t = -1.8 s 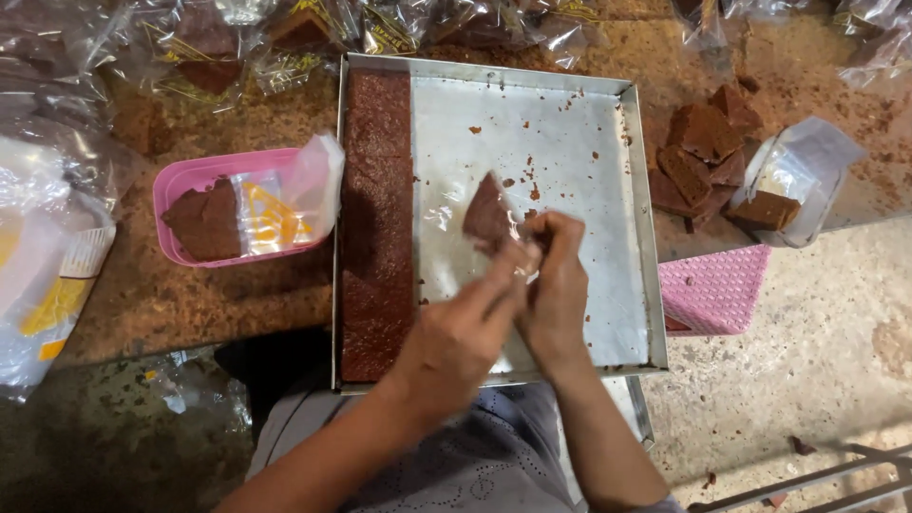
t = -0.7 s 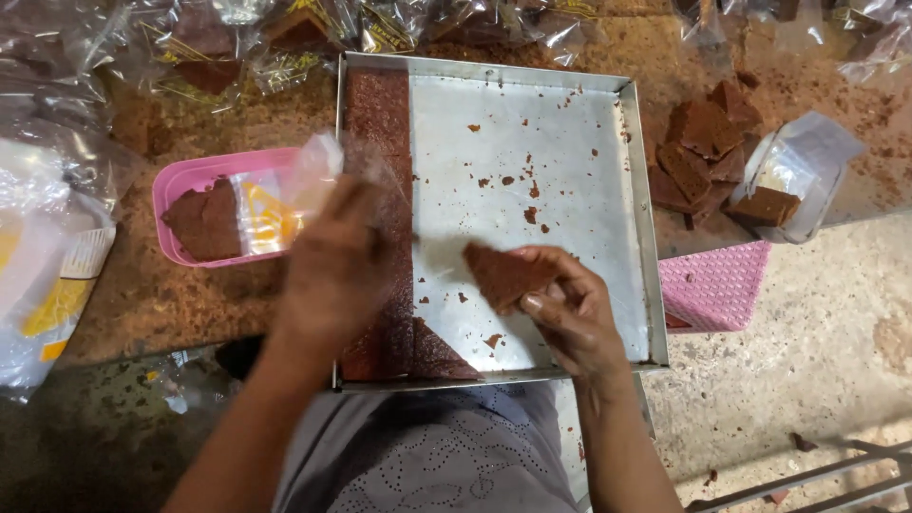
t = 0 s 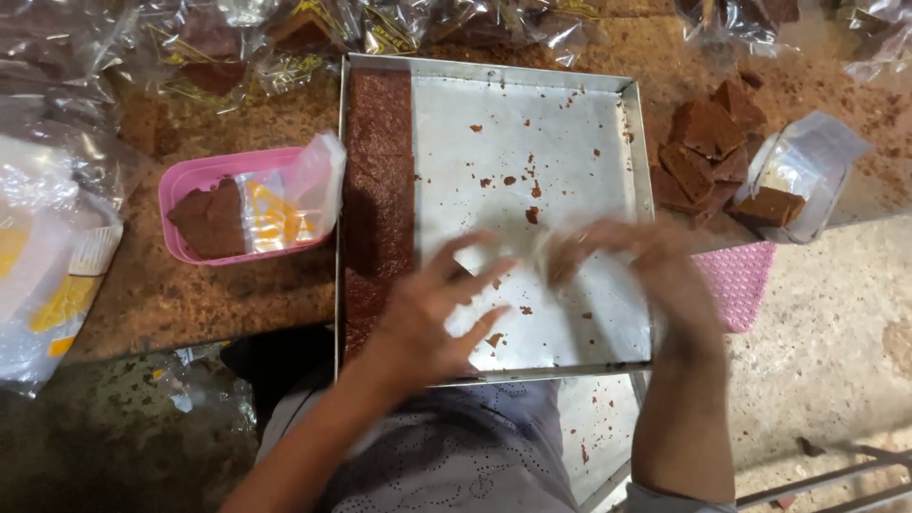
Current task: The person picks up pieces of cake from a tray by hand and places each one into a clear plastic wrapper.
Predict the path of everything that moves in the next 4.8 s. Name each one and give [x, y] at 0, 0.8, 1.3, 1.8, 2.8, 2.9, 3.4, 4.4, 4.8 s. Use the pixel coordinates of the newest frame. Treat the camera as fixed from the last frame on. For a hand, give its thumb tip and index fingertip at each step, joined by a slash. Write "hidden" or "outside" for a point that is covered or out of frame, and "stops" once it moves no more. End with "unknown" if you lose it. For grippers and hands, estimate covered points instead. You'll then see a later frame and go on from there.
brown cake triangle: [462, 369] [473, 287] [487, 270] [501, 263] hidden hidden hidden hidden hidden
brown cake end piece: [380, 100] [380, 100] [380, 100] [380, 100] [378, 78] [374, 71] [557, 92] [662, 71] [665, 89]
clear plastic wrapper: hidden hidden [294, 221] [415, 223] hidden hidden hidden hidden hidden
left hand: [496, 303]/[520, 257] [322, 179]/[304, 170] [355, 209]/[357, 200] [460, 296]/[481, 227] [326, 198]/[309, 152] [318, 200]/[308, 160] [305, 192]/[317, 171] [287, 200]/[313, 173] [317, 200]/[325, 181]
right hand: [606, 264]/[587, 250] [486, 319]/[478, 282] [513, 313]/[494, 255] [488, 285]/[501, 258] [360, 90]/[387, 87] [347, 90]/[372, 79] [556, 110]/[562, 86] [645, 57]/[644, 50] [368, 167]/[384, 142]

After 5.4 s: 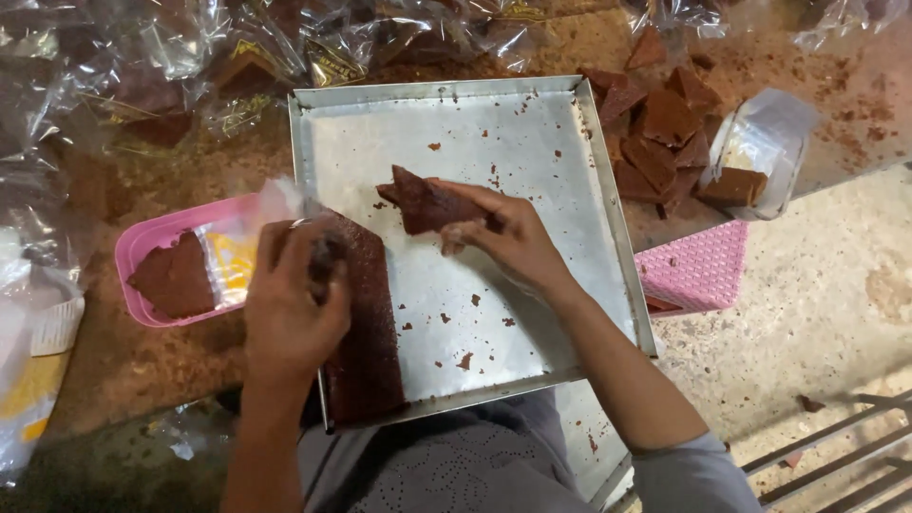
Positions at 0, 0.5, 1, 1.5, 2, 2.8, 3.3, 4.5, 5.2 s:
brown cake triangle: [442, 208] [475, 259] [546, 106] hidden hidden hidden hidden hidden hidden
brown cake triangle: [406, 194] [415, 198] [415, 198] [422, 198] [438, 280] [421, 225] hidden hidden hidden
brown cake triangle: [330, 233] [330, 233] [330, 233] [330, 233] [330, 233] [330, 233] [330, 233] [626, 58] hidden
brown cake triangle: [368, 261] [368, 261] [368, 261] [368, 261] [368, 261] [368, 261] [368, 261] [368, 261] [455, 271]
clear plastic wrapper: [292, 225] [389, 246] [574, 91] hidden hidden hidden hidden hidden hidden
clear plastic wrapper: hidden hidden hidden hidden [322, 232] [427, 229] hidden hidden hidden
left hand: [335, 269]/[331, 226] [440, 300]/[459, 220] [288, 224]/[299, 187] [277, 241]/[250, 234] [396, 279]/[392, 218] [469, 317]/[497, 278] [272, 233]/[271, 196] [344, 248]/[330, 184] [254, 243]/[269, 223]
right hand: [449, 230]/[432, 192] [467, 277]/[480, 258] [578, 136]/[588, 121] [424, 230]/[421, 192] [462, 299]/[480, 256] [439, 309]/[418, 257] [373, 204]/[370, 195] [541, 71]/outside [462, 291]/[469, 253]

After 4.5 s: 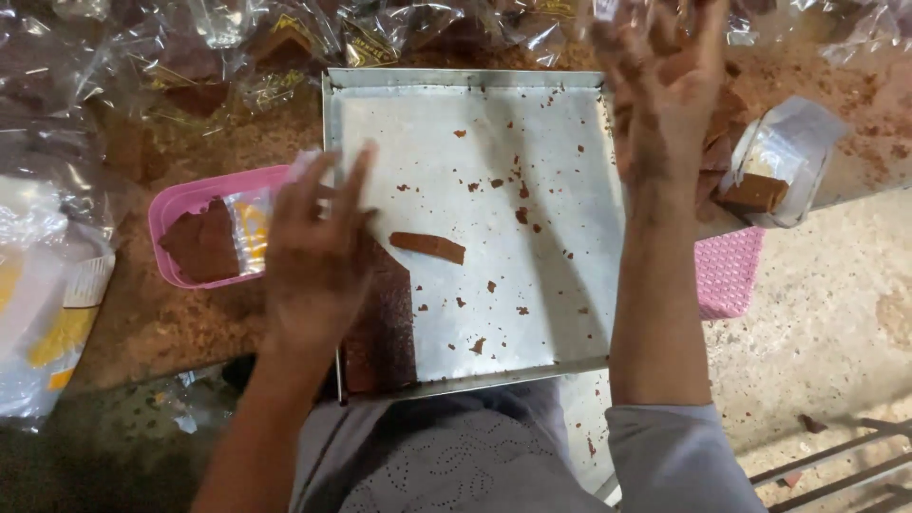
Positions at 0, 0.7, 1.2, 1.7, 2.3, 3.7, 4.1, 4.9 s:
brown cake triangle: [428, 248] [499, 253] [523, 287] [546, 242] hidden hidden hidden hidden
brown cake triangle: [367, 258] [367, 258] [367, 258] [378, 250] [392, 240] hidden hidden hidden
brown cake triangle: [392, 289] [392, 289] [392, 289] [392, 289] [392, 289] [403, 275] [488, 249] [525, 240]
clear plastic wrapper: hidden [298, 217] [430, 249] [536, 226] hidden hidden hidden hidden
clear plastic wrapper: hidden hidden hidden hidden hidden hidden [292, 211] [519, 216]
left hand: [376, 222]/[371, 156] [287, 215]/[302, 196] [472, 309]/[495, 239] [390, 232]/[407, 188] [308, 197]/[303, 192] [309, 210]/[298, 204] [310, 230]/[331, 210] [417, 246]/[438, 197]
right hand: [584, 59]/outside [489, 272]/[497, 237] [493, 287]/[520, 266] [556, 217]/[577, 215] [393, 266]/[387, 228] [416, 297]/[406, 257] [505, 263]/[505, 216] [545, 239]/[547, 224]

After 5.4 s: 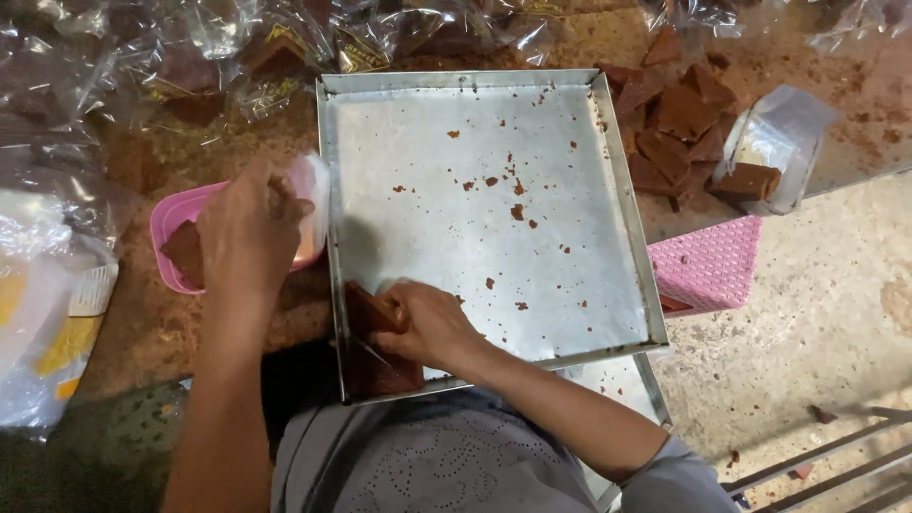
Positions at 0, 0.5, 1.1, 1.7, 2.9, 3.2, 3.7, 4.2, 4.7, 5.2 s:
brown cake triangle: [370, 309] [439, 270] [395, 246] hidden hidden hidden hidden hidden hidden hidden
brown cake triangle: [403, 362] [403, 362] [402, 348] [401, 339] [456, 281] [416, 229] [580, 54] hidden hidden hidden
brown cake triangle: [368, 379] [368, 379] [368, 379] [368, 379] [368, 379] [368, 379] [368, 379] [367, 377] [427, 285] [406, 238]
clear plastic wrapper: hidden [280, 212] [402, 234] hidden hidden hidden hidden hidden hidden hidden
clear plastic wrapper: hidden hidden hidden hidden [375, 214] [406, 225] [610, 54] hidden hidden hidden
clear plastic wrapper: hidden hidden hidden hidden hidden hidden hidden hidden [335, 239] [430, 218]
left hand: [306, 204]/[294, 195] [326, 244]/[349, 207] [462, 303]/[499, 248] [303, 215]/[297, 201] [427, 271]/[447, 225] [452, 281]/[477, 228] [343, 203]/[339, 164] [309, 222]/[300, 210] [398, 278]/[407, 210] [485, 312]/[519, 250]
right hand: [381, 340]/[385, 302] [468, 294]/[447, 252] [453, 303]/[452, 308] [411, 351]/[413, 315] [482, 287]/[503, 279] [468, 274]/[461, 254] [598, 134]/[625, 102] [388, 385]/[390, 365] [472, 293]/[451, 266] [479, 276]/[474, 241]

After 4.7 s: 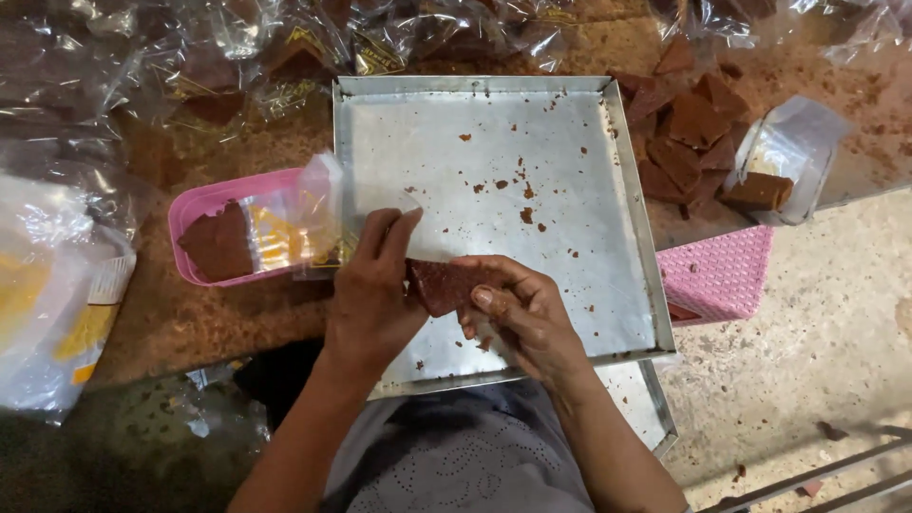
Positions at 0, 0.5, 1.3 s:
brown cake triangle: [443, 284] [427, 238] hidden
clear plastic wrapper: [349, 239] [443, 221] hidden
left hand: [409, 279]/[420, 213] [495, 314]/[531, 254] [384, 248]/[396, 208]
right hand: [482, 295]/[461, 269] [489, 279]/[486, 244] [512, 389]/[479, 347]

